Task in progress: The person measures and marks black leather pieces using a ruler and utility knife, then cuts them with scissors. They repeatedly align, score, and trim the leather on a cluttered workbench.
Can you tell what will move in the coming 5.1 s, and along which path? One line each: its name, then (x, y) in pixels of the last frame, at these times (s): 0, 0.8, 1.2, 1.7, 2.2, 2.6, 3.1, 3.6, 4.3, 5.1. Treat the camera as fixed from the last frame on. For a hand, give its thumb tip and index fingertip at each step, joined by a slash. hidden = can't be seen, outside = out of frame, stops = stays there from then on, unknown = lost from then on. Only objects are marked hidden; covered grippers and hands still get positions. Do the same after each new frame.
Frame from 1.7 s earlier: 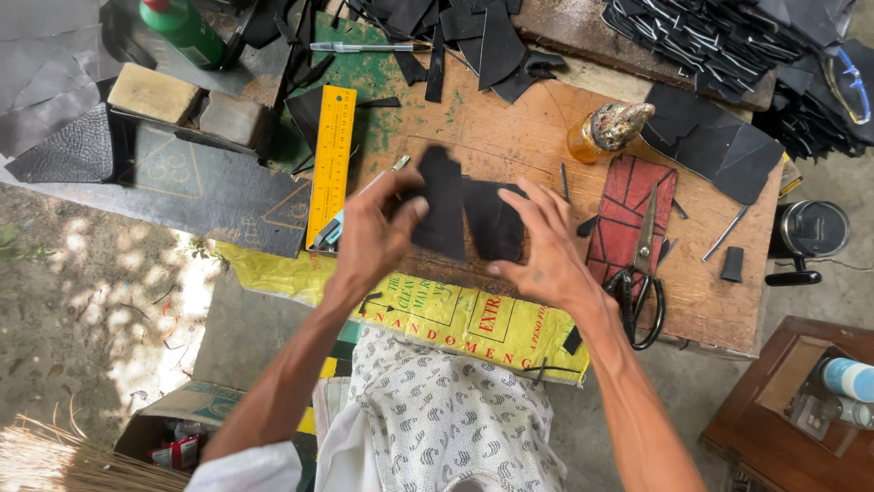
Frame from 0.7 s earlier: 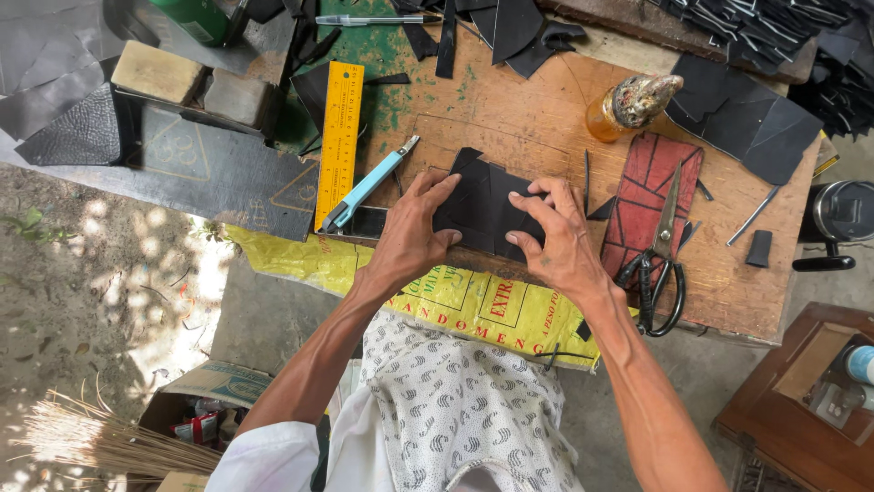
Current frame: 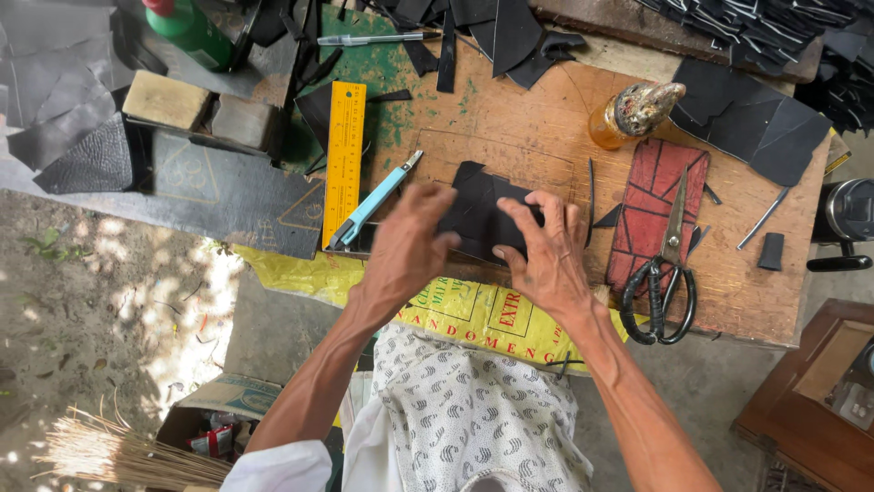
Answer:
black leather piece with corner tab: (472, 206) (487, 192) stops
black patchwork leather piece: (516, 221) (531, 216) (547, 198) stops
light blue utility knife: (377, 197) (439, 196) (461, 181) (353, 174) (317, 178) (244, 183) (230, 216) (302, 184) (289, 159) (289, 159)
yellow try square ruler: (343, 164) (343, 164) (343, 164) (346, 152) (334, 154) (265, 150) (247, 170) (318, 179) (284, 166) (284, 166)
small rectangular black leather piece: (315, 112) (315, 112) (315, 112) (315, 112) (315, 112) (315, 112) (315, 112) outside (443, 202) (446, 177)
left hand: (453, 240)/(447, 189) (449, 211)/(428, 222) (461, 195)/(449, 200) (368, 195)/(337, 176) (336, 200)/(315, 161) (272, 201)/(240, 156) (262, 231)/(228, 190) (299, 218)/(293, 172) (439, 225)/(444, 211) (436, 205)/(435, 182)
right hand: (501, 252)/(504, 205) (496, 264)/(493, 228) (524, 244)/(521, 207) (519, 244)/(518, 204) (520, 241)/(519, 202) (522, 240)/(526, 199) (349, 115)/(337, 80) (433, 37)/outside (511, 213)/(514, 193) (550, 265)/(578, 230)

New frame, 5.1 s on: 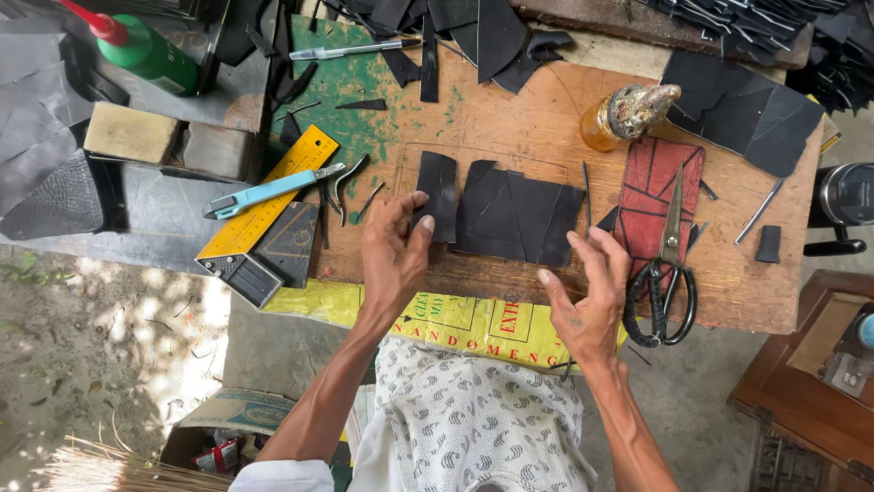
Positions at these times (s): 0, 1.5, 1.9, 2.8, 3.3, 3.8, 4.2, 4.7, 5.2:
black leather piece with corner tab: (488, 209) (479, 189) (476, 186) (475, 187) (475, 187) (475, 187) (475, 187) (474, 167) (473, 172)
black patchwork leather piece: (548, 221) (542, 197) (542, 196) stops
small rectangular black leather piece: (436, 195) (393, 185) (393, 185) (393, 185) (393, 185) (393, 185) (388, 183) (392, 187) (420, 184)
thin black leather strip: (587, 195) hidden hidden hidden (611, 228) (600, 227) stops
left hand: (428, 221)/(425, 198) (498, 244)/(474, 204) (491, 238)/(465, 200) (469, 233)/(444, 185) (475, 232)/(451, 185) (416, 214)/(382, 185) (385, 197)/(359, 188) (382, 208)/(380, 183) (411, 214)/(407, 178)
right hand: (547, 274)/(573, 239) (550, 244)/(562, 207) (545, 242)/(558, 213) (543, 244)/(550, 222) (521, 239)/(524, 223) (640, 230)/(646, 219) (512, 235)/(505, 222) (463, 226)/(460, 185) (458, 217)/(456, 179)

